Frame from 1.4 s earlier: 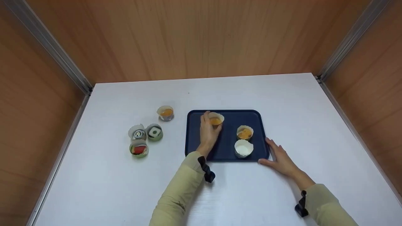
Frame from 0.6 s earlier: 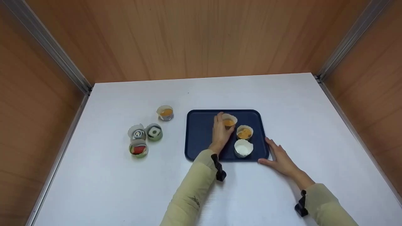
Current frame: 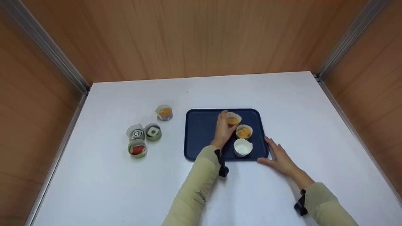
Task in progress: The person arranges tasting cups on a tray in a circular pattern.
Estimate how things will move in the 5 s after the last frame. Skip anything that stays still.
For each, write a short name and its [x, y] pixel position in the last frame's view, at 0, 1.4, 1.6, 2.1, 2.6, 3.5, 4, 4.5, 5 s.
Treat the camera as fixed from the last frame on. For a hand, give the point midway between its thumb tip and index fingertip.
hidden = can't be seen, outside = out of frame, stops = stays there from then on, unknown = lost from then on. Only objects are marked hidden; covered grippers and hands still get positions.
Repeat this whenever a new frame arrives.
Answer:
paper cup with orange filling: [233, 119] [239, 119] stops
left hand: [230, 117] [235, 118] [235, 118] [236, 118] [235, 117] [223, 119] [208, 122] [198, 127] [185, 134]

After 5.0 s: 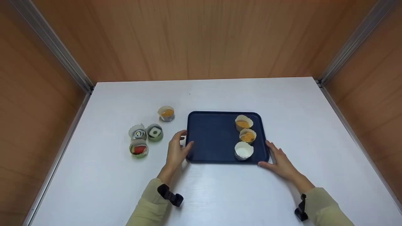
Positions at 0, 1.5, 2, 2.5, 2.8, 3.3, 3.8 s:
left hand: [187, 136] [139, 148] [136, 149] [136, 148] [136, 148] stops

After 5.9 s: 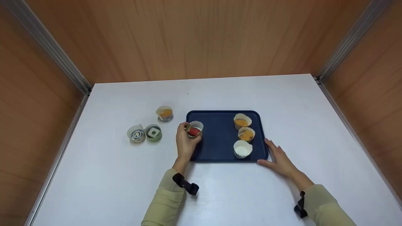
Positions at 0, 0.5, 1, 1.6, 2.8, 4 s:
paper cup with red filling: [195, 130] [201, 126] [209, 123] [218, 118] [226, 115] [226, 115]
left hand: [192, 129] [200, 125] [206, 122] [215, 118] [223, 115] [223, 115]

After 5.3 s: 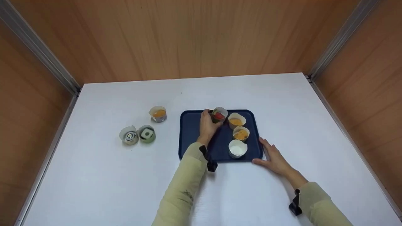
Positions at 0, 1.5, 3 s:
left hand: [213, 117] [193, 131] [141, 143]

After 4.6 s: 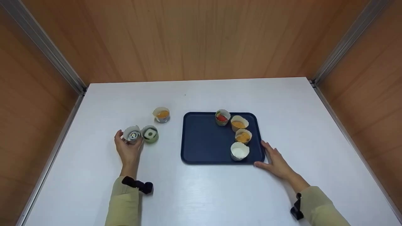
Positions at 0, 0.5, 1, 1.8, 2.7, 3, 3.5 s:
paper cup with black-and-white swirl filling: hidden [132, 135] [131, 135] [129, 138] [143, 140] [150, 140] [165, 142]

